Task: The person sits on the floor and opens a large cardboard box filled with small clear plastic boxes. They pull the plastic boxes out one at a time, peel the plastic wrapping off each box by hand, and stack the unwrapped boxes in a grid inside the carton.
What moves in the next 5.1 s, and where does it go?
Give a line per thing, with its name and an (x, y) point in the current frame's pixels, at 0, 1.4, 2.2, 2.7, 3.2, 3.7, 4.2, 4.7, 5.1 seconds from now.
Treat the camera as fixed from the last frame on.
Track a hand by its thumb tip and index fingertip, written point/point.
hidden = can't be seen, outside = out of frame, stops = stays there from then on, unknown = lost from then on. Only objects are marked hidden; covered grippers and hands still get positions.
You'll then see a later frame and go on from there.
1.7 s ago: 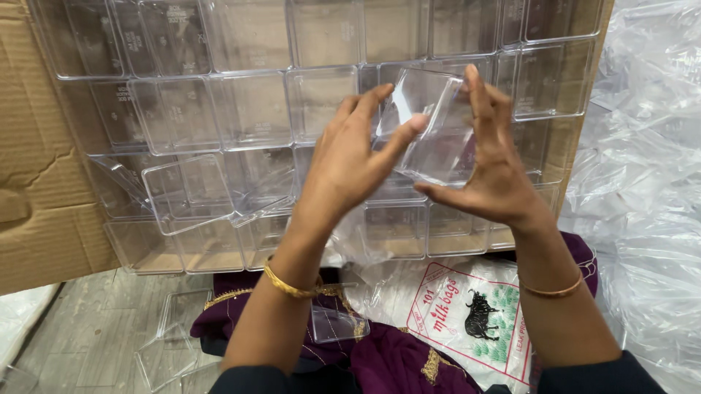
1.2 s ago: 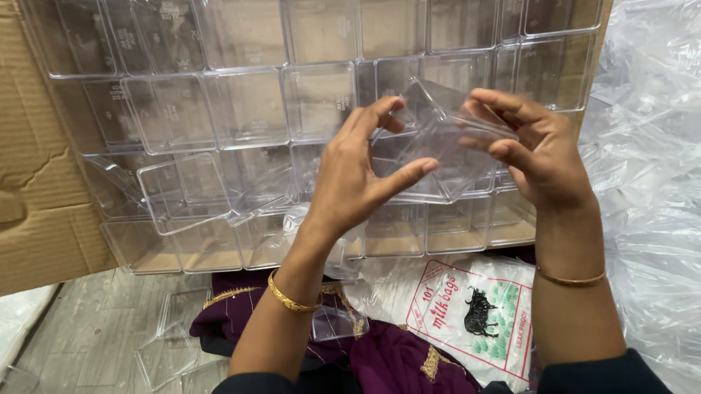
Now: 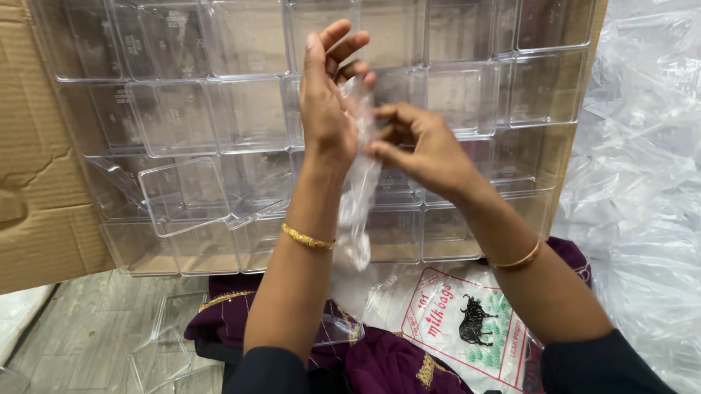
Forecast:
clear plastic box with lid: (396, 104) (396, 104) (396, 104) (396, 104) (396, 104) (371, 109) (372, 175) hidden hidden
thin clear plastic bag: (357, 181) (370, 126) (394, 178) (423, 168) (390, 183) (383, 148) (363, 160) hidden hidden
left hand: (311, 40)/(344, 24) (360, 41)/(376, 45) (362, 60)/(374, 51) (377, 109)/(363, 121) (349, 92)/(344, 60) (316, 51)/(331, 57) (352, 39)/(346, 57) (359, 73)/(344, 73) (360, 73)/(345, 73)
right hand: (373, 148)/(373, 123) (381, 197)/(373, 199) (416, 82)/(410, 87) (496, 72)/(488, 87) (448, 95)/(436, 80) (407, 51)/(401, 48) (398, 79)/(356, 110) outside (629, 49)/(630, 38)

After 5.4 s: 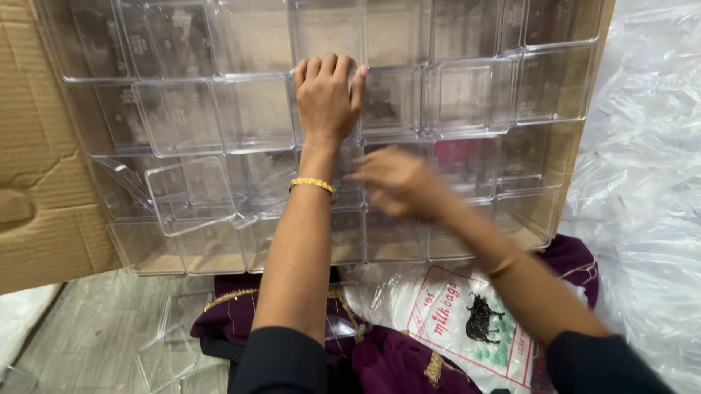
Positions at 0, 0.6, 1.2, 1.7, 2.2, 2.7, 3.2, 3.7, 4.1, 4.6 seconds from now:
clear square plastic box: (329, 104) (322, 20) (403, 114) (404, 118) (400, 111) (405, 112) (397, 115) (396, 113) (403, 101) (416, 74)
clear square plastic lid: hidden (322, 189) (457, 110) (443, 111) (425, 110) (431, 109) (420, 112) (418, 107) (431, 97) (456, 89)
left hand: (363, 68)/(351, 70) (320, 23)/(337, 18) (393, 144)/(369, 130) (420, 170)/(413, 38) (427, 177)/(404, 33) (427, 180)/(405, 37) (423, 174)/(389, 42) (431, 173)/(397, 41) (439, 148)/(431, 44) (333, 38)/(386, 22)
right hand: (374, 189)/(356, 175) (326, 194)/(318, 183) (453, 101)/(455, 66) (437, 168)/(446, 79) (416, 176)/(432, 50) (416, 177)/(434, 50) (414, 179)/(426, 62) (413, 177)/(424, 56) (422, 167)/(432, 46) (415, 128)/(464, 57)

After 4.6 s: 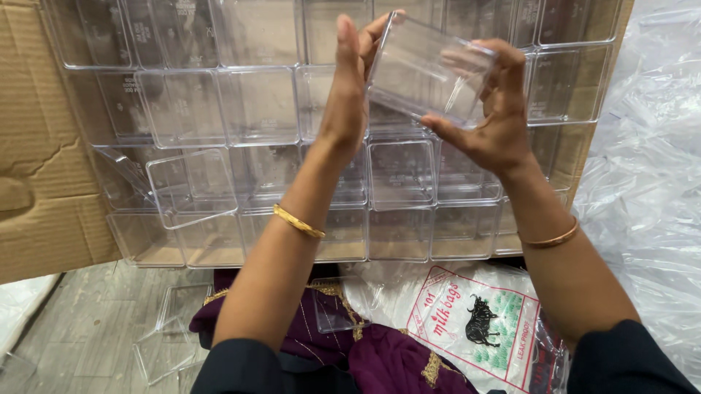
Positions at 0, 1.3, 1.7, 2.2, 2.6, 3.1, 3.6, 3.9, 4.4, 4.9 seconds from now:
clear square plastic box: (425, 71) (472, 20) stops
clear square plastic lid: (466, 88) (472, 16) stops
clear square plastic box: (402, 174) (402, 174) (401, 173) (428, 138) (414, 119) (388, 138) (368, 135) (367, 133) (363, 130) (371, 125)
clear square plastic lid: (340, 309) hidden hidden hidden hidden hidden hidden (351, 311) (432, 125) (416, 111)
left hand: (341, 31)/(396, 16) (372, 69)/(363, 60) (370, 68)/(361, 61) (390, 93)/(396, 63) (404, 108)/(387, 72) (370, 129)/(369, 70) (330, 118)/(364, 82) (328, 117)/(366, 79) (334, 115)/(371, 79) (338, 110)/(378, 81)
right hand: (421, 126)/(474, 54) (488, 21)/outside (402, 139)/(395, 133) (456, 109)/(456, 98) (455, 112)/(436, 89) (412, 193)/(420, 169) (365, 303)/(366, 276) (377, 341)/(361, 282) (400, 186)/(431, 68) (404, 176)/(426, 44)

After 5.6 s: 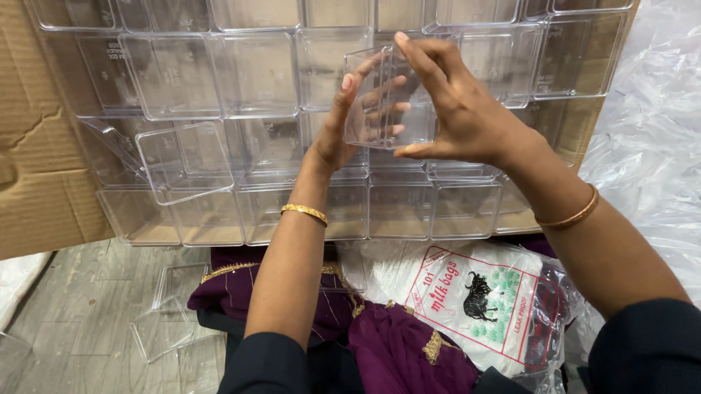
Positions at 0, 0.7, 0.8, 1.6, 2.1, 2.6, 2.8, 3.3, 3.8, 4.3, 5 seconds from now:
clear square plastic box: (376, 96) (419, 73) (431, 70) (420, 75) (427, 62) (409, 126) (404, 143) stops
clear square plastic lid: (392, 96) (444, 72) (454, 67) (458, 97) (462, 76) (412, 121) (403, 138) stops
clear square plastic lid: (184, 162) (184, 162) (184, 162) (184, 162) (184, 162) (184, 162) (184, 162) (184, 162) (184, 162) (182, 163) (174, 195)
left hand: (347, 82)/(381, 55) (375, 35)/(394, 32) (380, 4)/outside (306, 18)/(388, 26) outside (351, 33)/(345, 37) (350, 33)/(344, 36) (351, 33)/(343, 36) (352, 36)/(344, 36) (354, 35)/(344, 34) (355, 32)/(345, 30)
right hand: (396, 162)/(398, 36) (426, 132)/(444, 6) (441, 120)/(455, 5) (403, 142)/(450, 41) (425, 110)/(465, 21) (429, 146)/(429, 83) (420, 159)/(421, 103) (411, 149)/(412, 100) (226, 220)/(200, 180) (206, 210)/(201, 158) (224, 206)/(208, 179)

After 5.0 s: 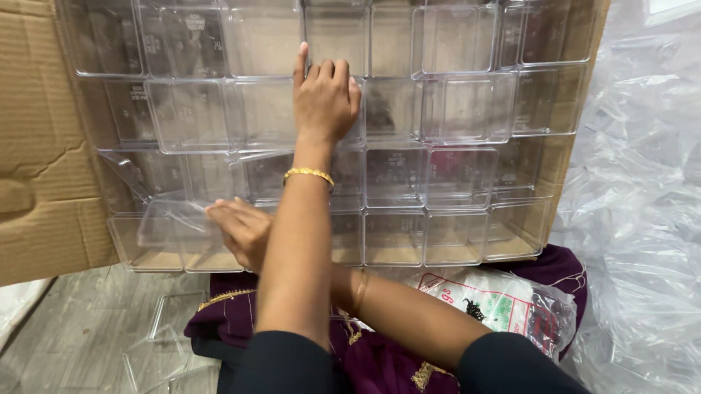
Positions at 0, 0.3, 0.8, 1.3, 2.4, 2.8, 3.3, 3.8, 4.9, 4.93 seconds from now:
clear square plastic lid: (181, 222) (277, 175) (493, 71) (427, 73) (423, 88) (437, 103) (426, 79) (460, 59) (461, 42) (461, 42)
clear square plastic box: (332, 109) (335, 64) (438, 76) (394, 77) (396, 87) (418, 110) (393, 68) (444, 69) (459, 45) (459, 45)
left hand: (351, 78)/(343, 76) (359, 32)/(355, 38) (400, 38)/(413, 19) (358, 39)/(366, 18) (375, 50)/(395, 48) (408, 31)/(447, 41) (301, 6)/(361, 19) (350, 48)/(351, 31) (354, 67)/(346, 78) (354, 67)/(346, 78)
right hand: (226, 234)/(212, 208) (262, 299)/(253, 287) (492, 66)/(495, 46) (414, 100)/(441, 25) (400, 156)/(447, 28) (453, 107)/(404, 75) (384, 114)/(435, 39) (422, 94)/(449, 30) (420, 103)/(433, 77) (415, 128)/(423, 111)

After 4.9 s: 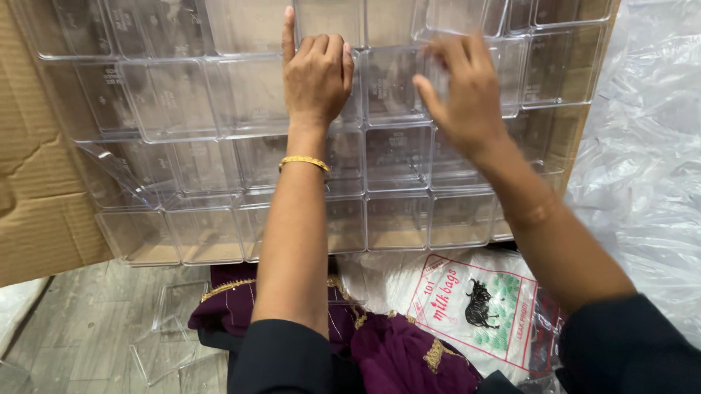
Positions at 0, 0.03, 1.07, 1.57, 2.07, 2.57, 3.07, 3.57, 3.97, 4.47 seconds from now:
thin clear plastic bag: hidden hidden (353, 277) (351, 281) (362, 267) (381, 248) (380, 203) (333, 218) (335, 238) (343, 246)
clear square plastic lid: hidden hidden hidden (398, 213) (398, 218) (397, 223) (395, 228) (393, 234) (423, 228) (487, 184)
left hand: (346, 41)/(338, 53) (346, 41)/(338, 53) (342, 48)/(335, 47) (344, 50)/(334, 54) (352, 59)/(343, 70) (403, 198)/(412, 151) (340, 148)/(367, 128) (344, 120)/(345, 108) (377, 177)/(385, 174) (393, 253)/(393, 250)
right hand: (417, 79)/(430, 51) (412, 107)/(420, 89) (350, 260)/(352, 259) (379, 291)/(369, 271) (388, 278)/(385, 260) (412, 260)/(409, 249) (413, 209)/(422, 186) (410, 230)/(423, 196) (431, 252)/(419, 228) (479, 192)/(494, 174)

